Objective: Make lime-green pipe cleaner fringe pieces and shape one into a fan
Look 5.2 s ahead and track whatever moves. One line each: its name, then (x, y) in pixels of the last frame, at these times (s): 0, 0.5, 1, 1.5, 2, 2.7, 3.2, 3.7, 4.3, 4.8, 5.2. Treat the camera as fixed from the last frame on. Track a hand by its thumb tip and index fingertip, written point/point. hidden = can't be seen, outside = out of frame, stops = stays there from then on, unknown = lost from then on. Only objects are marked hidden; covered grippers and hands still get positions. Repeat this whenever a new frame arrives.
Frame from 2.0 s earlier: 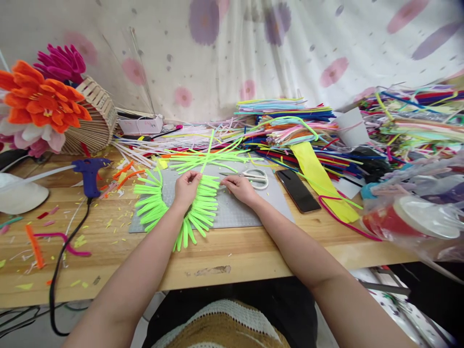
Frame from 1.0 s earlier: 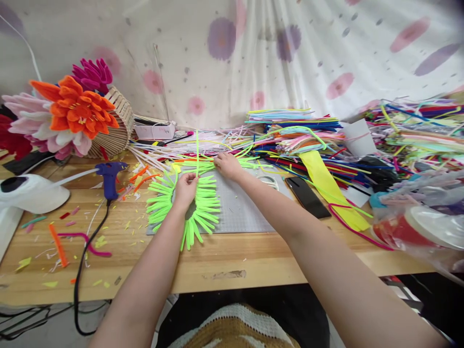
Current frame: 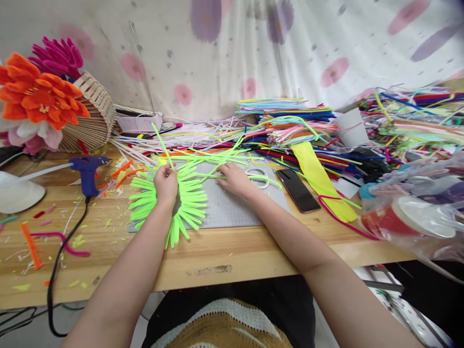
lime-green pipe cleaner fringe: (183, 211) (192, 217) (192, 218) (192, 219) (191, 218) (189, 217) (190, 219) (192, 220) (192, 219) (196, 218) (197, 217)
long lime-green pipe cleaner: (236, 171) (246, 170) (253, 156) (298, 131) (251, 173) (240, 170) (248, 189) (253, 195) (253, 195) (258, 202) (259, 206)
left hand: (178, 168)/(177, 165) (205, 178)/(203, 175) (208, 180)/(204, 174) (208, 178)/(205, 175) (201, 177)/(200, 174) (194, 180)/(195, 179) (209, 181)/(207, 178) (216, 187)/(214, 183) (212, 184)/(209, 186) (219, 194)/(215, 186) (218, 185)/(209, 176)
right hand: (217, 180)/(217, 174) (223, 174)/(221, 175) (265, 149)/(259, 150) (332, 123)/(326, 130) (266, 163)/(268, 170) (212, 171)/(211, 170) (222, 176)/(221, 178) (216, 181)/(215, 183) (214, 186)/(212, 188) (224, 180)/(222, 180) (224, 179)/(222, 181)

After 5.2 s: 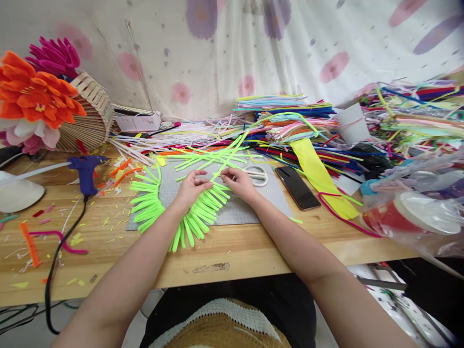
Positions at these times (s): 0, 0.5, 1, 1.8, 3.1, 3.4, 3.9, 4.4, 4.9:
left hand: (215, 183)/(206, 174) (214, 182)/(203, 175) (213, 181)/(209, 178) (208, 188)/(211, 184) (211, 182)/(210, 184) (211, 183)/(210, 183) (213, 185)/(206, 181) (211, 186)/(204, 180) (207, 183)/(197, 182)
right hand: (222, 177)/(219, 179) (217, 182)/(219, 185) (216, 183)/(218, 186) (216, 188)/(217, 191) (213, 187)/(216, 191) (215, 183)/(213, 186) (215, 183)/(214, 186) (215, 185)/(215, 189) (213, 187)/(216, 192)

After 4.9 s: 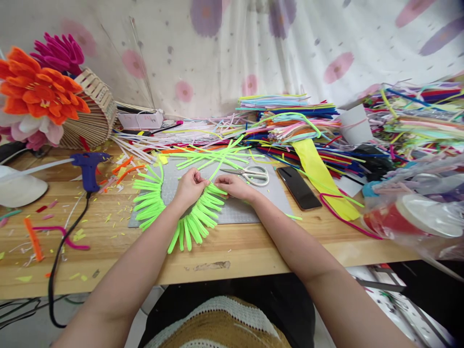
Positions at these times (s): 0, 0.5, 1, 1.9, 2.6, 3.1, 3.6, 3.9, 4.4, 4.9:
left hand: (209, 182)/(199, 180) (212, 181)/(203, 174) (210, 182)/(204, 176) (214, 183)/(208, 181) (217, 185)/(208, 178) (217, 184)/(212, 178) (218, 184)/(212, 175) (218, 184)/(211, 175) (216, 184)/(210, 177) (217, 185)/(207, 177)
right hand: (214, 186)/(217, 190) (214, 184)/(216, 187) (213, 180)/(215, 184) (213, 182)/(216, 182) (217, 182)/(217, 181) (218, 182)/(217, 182) (218, 182)/(217, 183) stops

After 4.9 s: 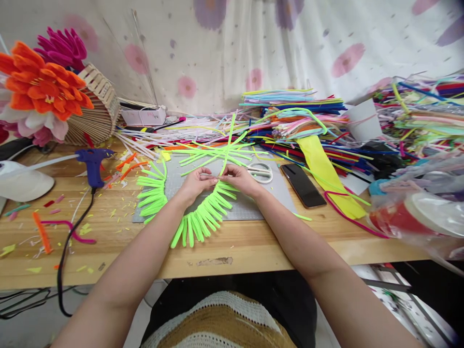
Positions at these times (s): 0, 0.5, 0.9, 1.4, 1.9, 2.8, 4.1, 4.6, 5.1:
long lime-green pipe cleaner: (263, 201) (263, 201) (259, 198) (255, 192) (253, 191) (241, 195) (191, 173) (185, 167) (187, 166)
left hand: (220, 181)/(210, 173) (220, 182)/(207, 171) (215, 180)/(202, 169) (214, 179)/(201, 170) (209, 176)/(199, 169) (208, 172)/(197, 168) (219, 175)/(211, 171) (214, 171)/(207, 169) (213, 169)/(210, 172)
right hand: (217, 178)/(223, 179) (216, 178)/(222, 180) (218, 182)/(219, 183) (223, 177)/(229, 183) (228, 176)/(225, 179) (226, 174)/(225, 176) (226, 181)/(229, 179) (221, 180)/(224, 183) (223, 177)/(224, 182)

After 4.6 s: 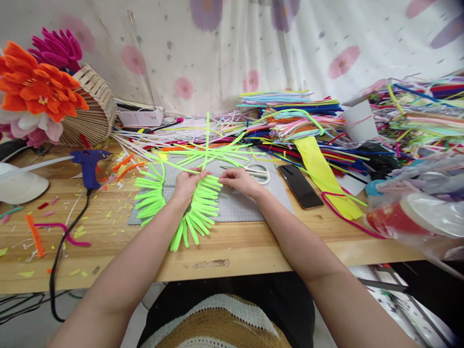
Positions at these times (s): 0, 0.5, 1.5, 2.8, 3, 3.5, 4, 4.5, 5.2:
long lime-green pipe cleaner: (182, 168) (184, 167) (184, 163) (204, 165) (210, 169) (226, 195) (229, 188) (228, 178) (197, 159)
left hand: (211, 172)/(204, 170) (210, 170)/(207, 174) (207, 167)/(204, 175) (210, 173)/(200, 165) (210, 173)/(204, 166) (211, 175)/(203, 171) (212, 175)/(206, 170) (213, 175)/(211, 170) (214, 183)/(200, 168)
right hand: (218, 181)/(221, 185) (220, 179)/(221, 183) (218, 180)/(220, 183) (215, 176)/(215, 180) (216, 177)/(215, 181) (210, 173)/(210, 174) (215, 177)/(210, 175) (214, 178)/(208, 179) (209, 176)/(208, 176)

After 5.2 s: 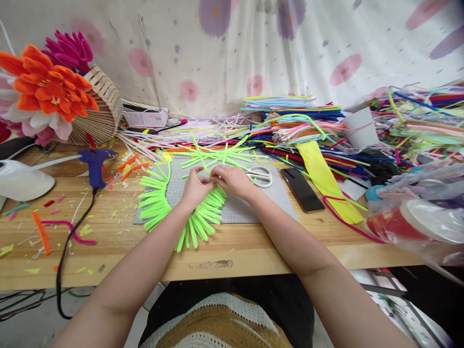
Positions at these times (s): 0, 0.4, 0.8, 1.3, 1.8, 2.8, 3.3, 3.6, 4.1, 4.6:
long lime-green pipe cleaner: (202, 160) (199, 159) (204, 162) (207, 166) (216, 180) (214, 177) (216, 177) (212, 178) (212, 179) (216, 178)
left hand: (219, 185)/(204, 169) (218, 179)/(206, 167) (222, 180)/(212, 164) (218, 176)/(204, 159) (218, 176)/(212, 173) (203, 169)/(198, 168) (204, 169)/(200, 168) (205, 168)/(199, 167) (208, 171)/(203, 170) (213, 176)/(209, 171)
right hand: (213, 178)/(212, 178) (213, 173)/(212, 171) (219, 175)/(211, 170) (216, 174)/(212, 174) (218, 176)/(218, 179) (225, 180)/(224, 183) (219, 175)/(220, 181) (222, 179)/(217, 175) (219, 184)/(222, 183) (222, 182)/(223, 181)

